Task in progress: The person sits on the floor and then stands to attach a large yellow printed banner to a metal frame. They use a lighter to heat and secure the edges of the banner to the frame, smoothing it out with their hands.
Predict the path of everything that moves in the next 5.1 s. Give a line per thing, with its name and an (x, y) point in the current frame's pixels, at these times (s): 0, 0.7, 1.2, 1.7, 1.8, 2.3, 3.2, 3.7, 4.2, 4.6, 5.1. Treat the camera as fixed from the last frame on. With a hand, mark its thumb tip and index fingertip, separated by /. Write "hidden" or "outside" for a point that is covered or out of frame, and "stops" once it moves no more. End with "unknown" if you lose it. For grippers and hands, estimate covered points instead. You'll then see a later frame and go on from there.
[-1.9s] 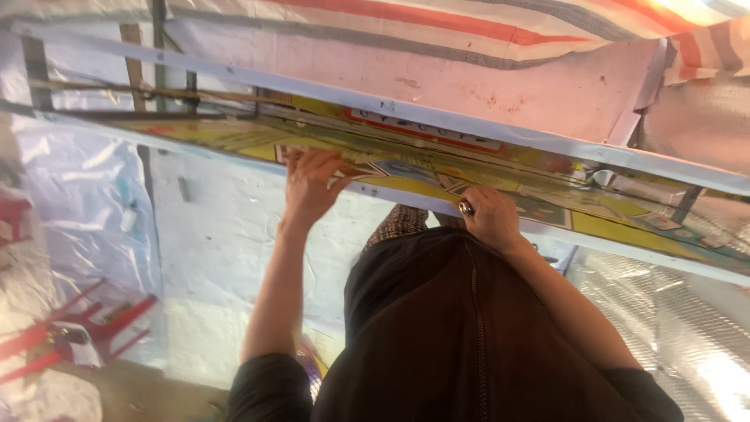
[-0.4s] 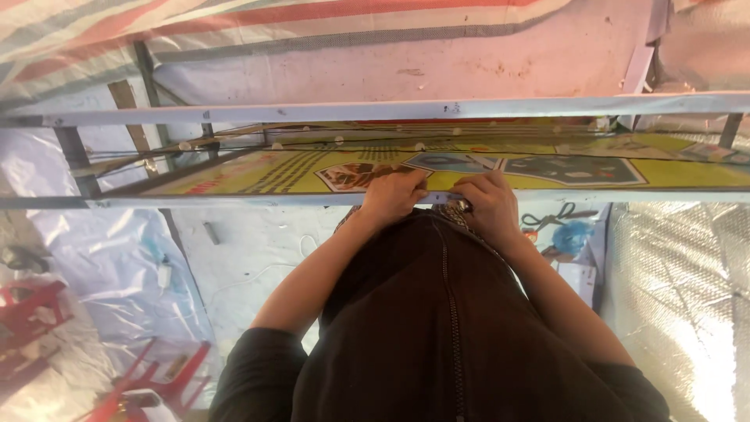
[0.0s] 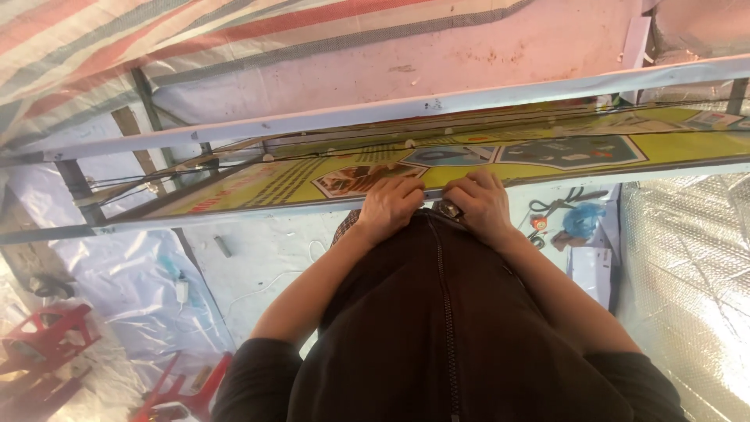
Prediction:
large yellow printed banner: (434, 164) (431, 169) (433, 166) (428, 167) (425, 167) (426, 169) (437, 159) (452, 164) (451, 171) (452, 168) (457, 167)
dark red lighter: (450, 210) (453, 196) (447, 212) (444, 213) (445, 213) (447, 217) (445, 215) (527, 205) (510, 185) (503, 183) (504, 159)
left hand: (424, 194)/(416, 198) (423, 199)/(415, 191) (427, 198)/(424, 194) (431, 194)/(424, 192) (431, 193)/(425, 191) (428, 195)/(424, 194) (444, 191)/(439, 192) (455, 199)/(445, 200) (460, 217)/(453, 216) stops
right hand: (441, 192)/(447, 197) (445, 187)/(451, 189) (433, 197)/(440, 194) (437, 195)/(443, 197) (438, 196)/(443, 198) (439, 200)/(444, 199) (442, 197)/(446, 200) (513, 189)/(516, 192) (494, 190)/(501, 182) (494, 183)/(498, 178) (491, 183)/(503, 167)

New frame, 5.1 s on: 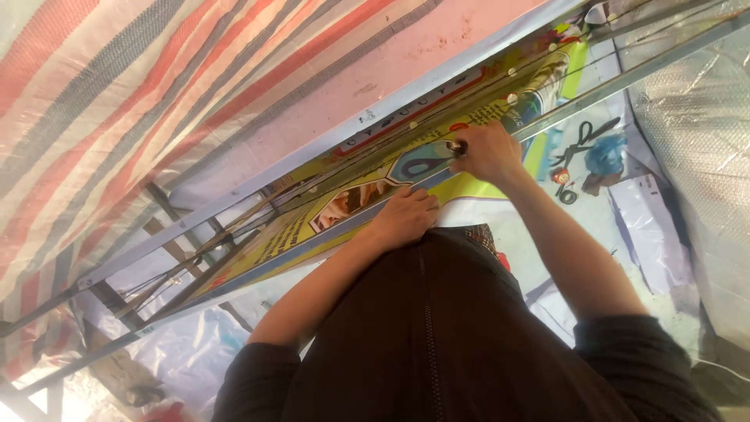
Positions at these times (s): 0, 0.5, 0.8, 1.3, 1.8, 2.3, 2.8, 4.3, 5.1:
large yellow printed banner: (416, 169) (416, 171) (418, 167) (426, 172) (424, 170) (422, 168) (433, 163) (462, 158) (458, 171)
dark red lighter: (458, 148) (457, 142) (486, 177) (464, 186) (467, 192) (461, 226) (490, 195) (514, 171) (535, 186)
left hand: (436, 219)/(429, 215) (432, 217)/(426, 216) (434, 217)/(427, 219) (432, 217)/(423, 224) (435, 220)/(424, 224) (429, 209)/(424, 213) (438, 201)/(428, 203) (468, 179)/(462, 186) (487, 220)/(491, 218)
right hand: (454, 174)/(461, 155) (457, 156)/(456, 149) (465, 168)/(465, 175) (444, 175)/(442, 196) (457, 191)/(454, 179) (440, 230)/(458, 206) (492, 182)/(489, 185) (510, 171)/(513, 166) (519, 180)/(516, 176)

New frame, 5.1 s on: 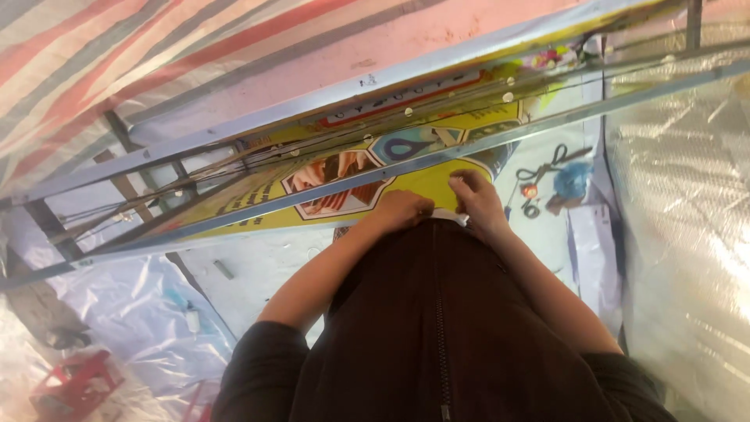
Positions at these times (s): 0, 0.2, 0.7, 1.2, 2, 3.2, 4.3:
large yellow printed banner: (398, 158) (395, 160) (394, 158) (382, 160) (366, 157) (362, 167) (364, 168)
dark red lighter: (468, 184) (460, 169) (456, 176) (435, 203) (419, 185) (431, 184) (424, 188)
left hand: (422, 214)/(427, 212) (424, 220)/(429, 218) (415, 223)/(420, 220) (405, 234)/(405, 229) (396, 232)/(398, 234) (400, 237)/(402, 239) (401, 238)/(402, 240)
right hand: (452, 175)/(452, 172) (441, 162)/(446, 169) (433, 175)/(443, 170) (445, 177)/(430, 187) (423, 168)/(407, 173) (438, 166)/(417, 176) (431, 164)/(409, 180)

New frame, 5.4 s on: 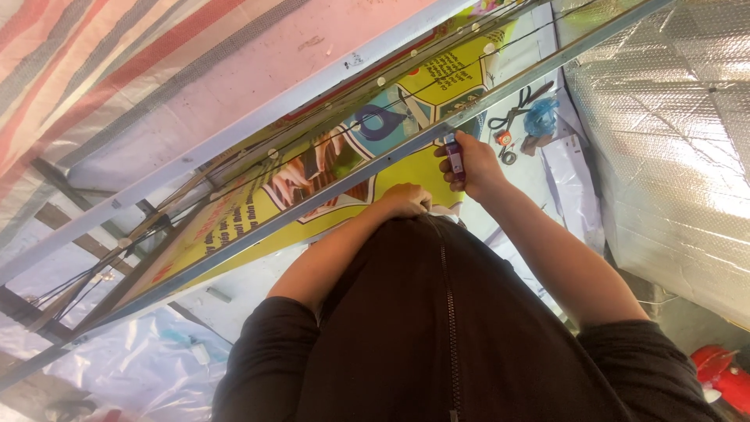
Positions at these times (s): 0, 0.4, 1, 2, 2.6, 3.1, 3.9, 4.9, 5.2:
large yellow printed banner: (369, 147) (369, 147) (372, 147) (397, 138) (388, 143) (397, 142) (429, 123) (384, 118) (382, 118)
dark red lighter: (455, 157) (457, 154) (458, 158) (440, 152) (430, 157) (439, 164) (494, 141) (505, 124) (494, 129)
left hand: (424, 213)/(425, 214) (424, 213)/(425, 213) (424, 209)/(428, 209) (375, 159)/(382, 163) (377, 162)/(385, 159) (417, 166)/(404, 168) (444, 123)/(438, 128) (449, 158)/(445, 157) (380, 166)/(370, 159)
right hand: (462, 133)/(439, 152) (464, 128)/(439, 148) (470, 129)/(442, 152) (428, 148)/(431, 144) (419, 159)/(409, 152) (424, 167)/(416, 158) (474, 138)/(486, 128) (496, 117)/(488, 114) (480, 123)/(488, 121)

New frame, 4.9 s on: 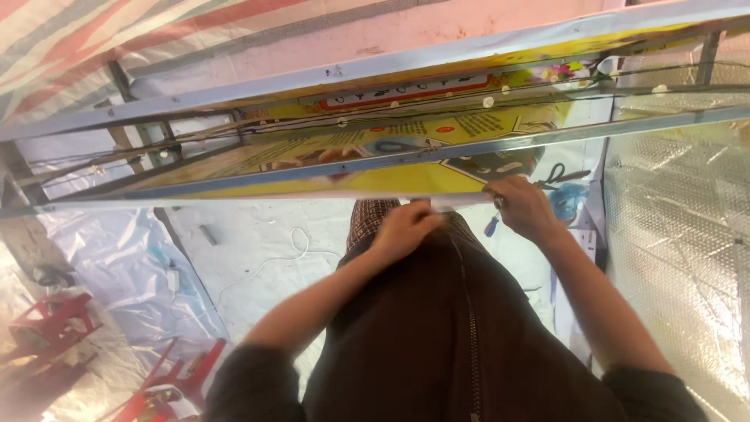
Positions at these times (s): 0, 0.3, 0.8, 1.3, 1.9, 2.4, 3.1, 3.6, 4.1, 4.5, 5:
large yellow printed banner: (393, 158) (391, 157) (386, 150) (378, 150) (372, 145) (372, 142) (374, 146) (379, 145) (378, 142) (379, 140) (363, 145)
dark red lighter: (499, 202) (488, 202) (451, 197) (428, 193) (427, 183) (425, 177) (430, 166) (430, 166) (431, 161) (433, 158) (438, 155)
left hand: (438, 214)/(435, 212) (375, 199)/(367, 190) (372, 170)/(370, 180) (376, 165)/(371, 180) (388, 168)/(381, 169) (389, 171)/(378, 170) (397, 178)/(386, 163) (391, 175)/(394, 171) (402, 174)/(400, 170) (402, 172)/(400, 165) (416, 170)/(396, 173)
right hand: (493, 192)/(487, 187) (477, 193)/(485, 193) (441, 183)/(445, 175) (432, 168)/(430, 175) (427, 160)/(430, 169) (431, 160)/(431, 169) (423, 170)/(434, 165) (420, 175)/(435, 166) (421, 175)/(439, 166) (420, 171)/(438, 165) (424, 170)/(444, 168)

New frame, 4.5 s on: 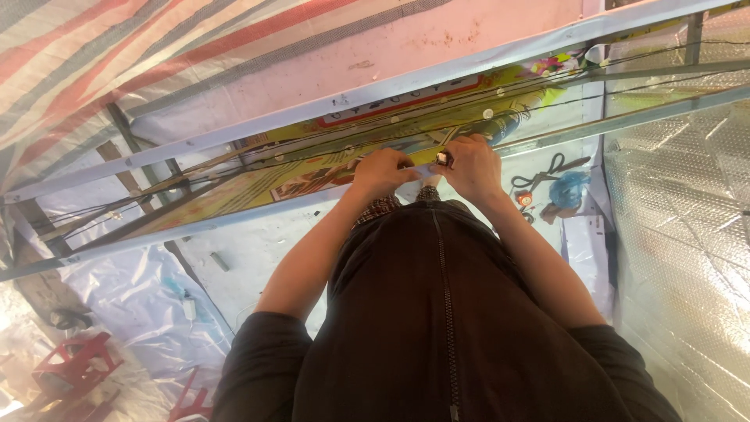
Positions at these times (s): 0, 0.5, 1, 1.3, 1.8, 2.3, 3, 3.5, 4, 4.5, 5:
large yellow printed banner: (389, 145) (374, 152) (386, 149) (392, 149) (397, 148) (398, 146) (399, 146) (383, 155) (371, 157) (356, 151) (402, 162)
dark red lighter: (444, 158) (450, 155) (450, 154) (450, 156) (450, 157) (450, 157) (455, 154) (472, 153) (469, 146) (458, 131) (522, 187)
left hand: (416, 175)/(412, 168) (431, 172)/(410, 177) (411, 179)/(417, 171) (413, 177)/(415, 167) (412, 174)/(419, 170) (413, 177)/(419, 168) (414, 175)/(422, 170) (435, 177)/(429, 173) (404, 168)/(398, 153) (364, 216)/(351, 197) (412, 213)/(420, 199)
right hand: (432, 172)/(450, 165) (436, 171)/(456, 167) (433, 169)/(455, 168) (436, 169)/(456, 167) (438, 169)/(453, 167) (438, 170)/(453, 164) (442, 167)/(457, 163) (456, 169)/(476, 168) (450, 164)/(477, 161) (443, 144)/(450, 138) (504, 181)/(503, 177)

